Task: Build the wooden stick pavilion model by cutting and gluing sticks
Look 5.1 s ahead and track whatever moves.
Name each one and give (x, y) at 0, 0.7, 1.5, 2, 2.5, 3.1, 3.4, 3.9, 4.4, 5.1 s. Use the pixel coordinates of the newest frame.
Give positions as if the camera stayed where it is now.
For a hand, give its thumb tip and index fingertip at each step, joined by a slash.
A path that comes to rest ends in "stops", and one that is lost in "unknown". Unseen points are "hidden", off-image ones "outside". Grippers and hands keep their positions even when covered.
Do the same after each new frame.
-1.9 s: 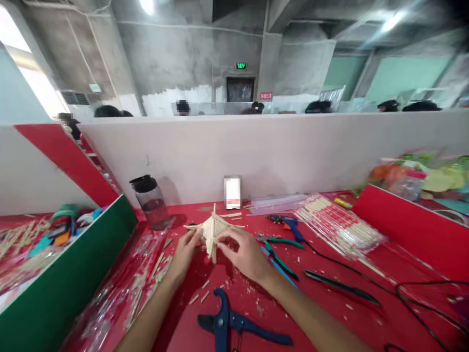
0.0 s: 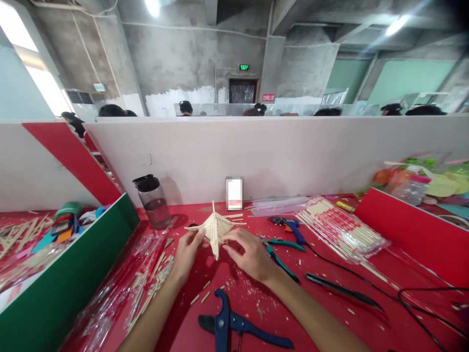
short wooden stick piece: (221, 243) (224, 239) (236, 248) (256, 275) (245, 295) (245, 301) (245, 304) (236, 291) (231, 282) (230, 277)
left hand: (205, 231)/(208, 233) (207, 230)/(210, 239) (207, 230)/(209, 238) (203, 233)/(201, 232) (234, 288)/(236, 277) (247, 301)/(245, 306) (249, 304)/(246, 309) (240, 290)/(235, 294) (236, 283)/(231, 287) (236, 279)/(230, 281)
right hand: (226, 247)/(222, 242) (228, 241)/(226, 242) (243, 251)/(242, 253) (265, 279)/(264, 283) (252, 298)/(250, 299) (252, 307)/(248, 305) (251, 308)/(250, 309) (281, 263)/(278, 261) (275, 256)/(280, 242) (276, 249)/(279, 238)

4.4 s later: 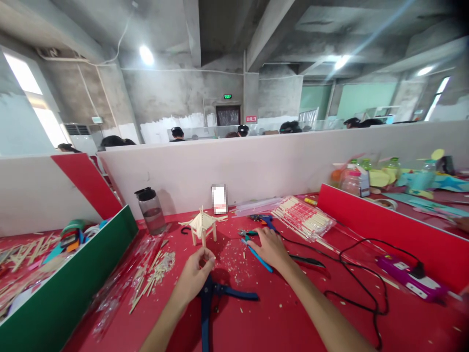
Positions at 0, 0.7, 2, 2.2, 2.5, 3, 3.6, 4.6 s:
short wooden stick piece: (213, 258) (211, 254) (211, 240) (214, 245) hidden hidden hidden (207, 240)
dark blue pipe cutter: (210, 289) (210, 289) (210, 289) (210, 289) (210, 289) (210, 289) (213, 280) (218, 248)
green-handled cutting pliers: (250, 235) (249, 236) (223, 256) (235, 242) (255, 239) stops
left hand: (215, 257)/(213, 263) (215, 253)/(212, 258) (212, 242)/(211, 244) (218, 246)/(216, 250) (211, 257)/(208, 261) (203, 253)/(202, 257) (203, 249)/(199, 254) (211, 242)/(210, 244)
right hand: (250, 242)/(255, 233) (253, 238)/(256, 230) (224, 259)/(222, 264) (236, 247)/(234, 243) (255, 243)/(258, 236) (218, 274)/(224, 255) (228, 298)/(222, 272) (226, 260)/(217, 248)

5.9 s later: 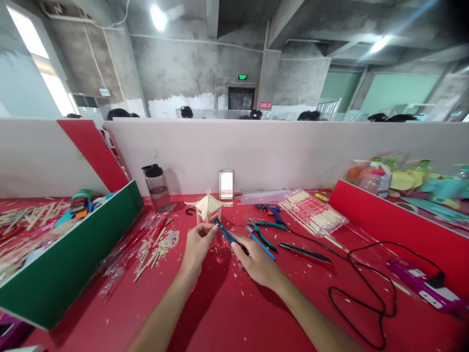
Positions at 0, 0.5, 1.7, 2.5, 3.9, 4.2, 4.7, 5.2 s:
short wooden stick piece: (215, 227) (215, 226) (216, 227) (216, 226) hidden (230, 234) stops
dark blue pipe cutter: (225, 234) hidden (226, 233) (226, 232) (226, 256) stops
left hand: (220, 226)/(217, 229) (219, 225)/(217, 230) (221, 227)/(219, 229) (221, 226)/(218, 230) (229, 234)/(229, 238) (230, 234)/(229, 239) (232, 237)/(230, 243) (234, 237)/(230, 244)

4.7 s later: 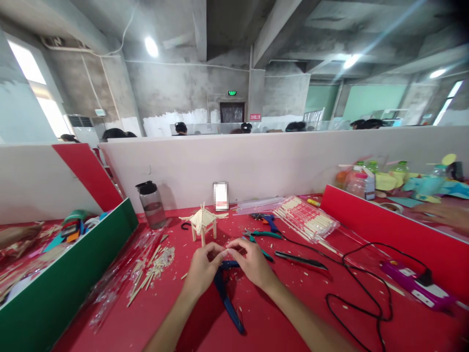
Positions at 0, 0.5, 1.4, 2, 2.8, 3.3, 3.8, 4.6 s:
short wooden stick piece: (226, 249) (228, 250) (227, 249) (227, 248) (228, 252) (229, 248) (230, 253) (233, 256)
left hand: (228, 251)/(226, 257) (229, 250)/(226, 258) (227, 249)/(227, 256) (227, 249)/(226, 254) (228, 252)/(228, 258) (227, 250)/(227, 252) (231, 255)/(229, 256) (232, 260)/(228, 264)
right hand: (229, 250)/(226, 251) (232, 250)/(231, 253) (235, 255)/(233, 255) (232, 248)/(230, 251) (234, 252)/(234, 253) (238, 243)/(240, 251) (232, 249)/(232, 252) (232, 254)/(233, 255)

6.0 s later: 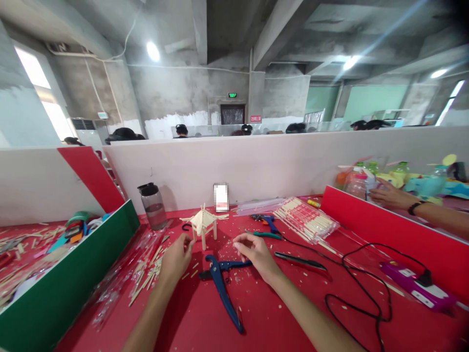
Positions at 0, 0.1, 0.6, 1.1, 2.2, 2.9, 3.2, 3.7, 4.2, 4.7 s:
wooden stick pavilion model: (204, 222) (204, 222) (203, 222) (213, 228) (224, 233) stops
short wooden stick piece: (234, 244) (232, 248) (229, 254) (232, 246) stops
left hand: (193, 242)/(192, 244) (194, 241)/(192, 238) (196, 236)/(194, 228) (203, 236)/(204, 235) (213, 241)/(211, 244) stops
right hand: (236, 244)/(235, 244) (233, 246)/(234, 247) (230, 253)/(232, 254) (234, 245)/(235, 246) (232, 248)/(231, 250) (233, 246)/(234, 248) stops

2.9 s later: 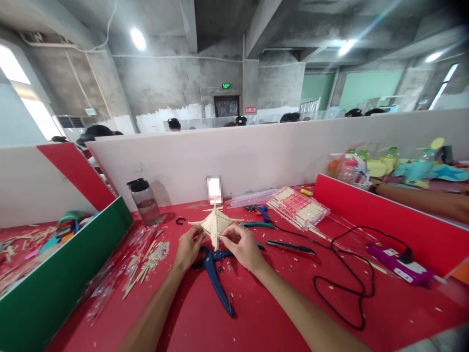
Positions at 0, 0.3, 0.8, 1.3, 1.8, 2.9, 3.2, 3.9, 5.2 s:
wooden stick pavilion model: (215, 225) (215, 224) (216, 224) (215, 225) (215, 225) (215, 225) (215, 225) (215, 225) (204, 220)
short wooden stick piece: (221, 237) (221, 235) (220, 233) (218, 234) (219, 236) (220, 236) (220, 237) (220, 235) (214, 244)
left hand: (206, 234)/(205, 236) (206, 233)/(205, 236) (208, 234)/(207, 236) (206, 234)/(206, 235) (206, 234)/(206, 235) (205, 234)/(206, 235) (206, 234)/(207, 234) (206, 234)/(207, 234) (213, 250)/(216, 253)
right hand: (222, 236)/(224, 238) (223, 236)/(225, 238) (223, 235)/(225, 237) (221, 237)/(224, 236) (221, 236)/(224, 237) (223, 238)/(224, 235) (223, 237)/(224, 234) (221, 236)/(224, 234) (216, 244)/(213, 245)

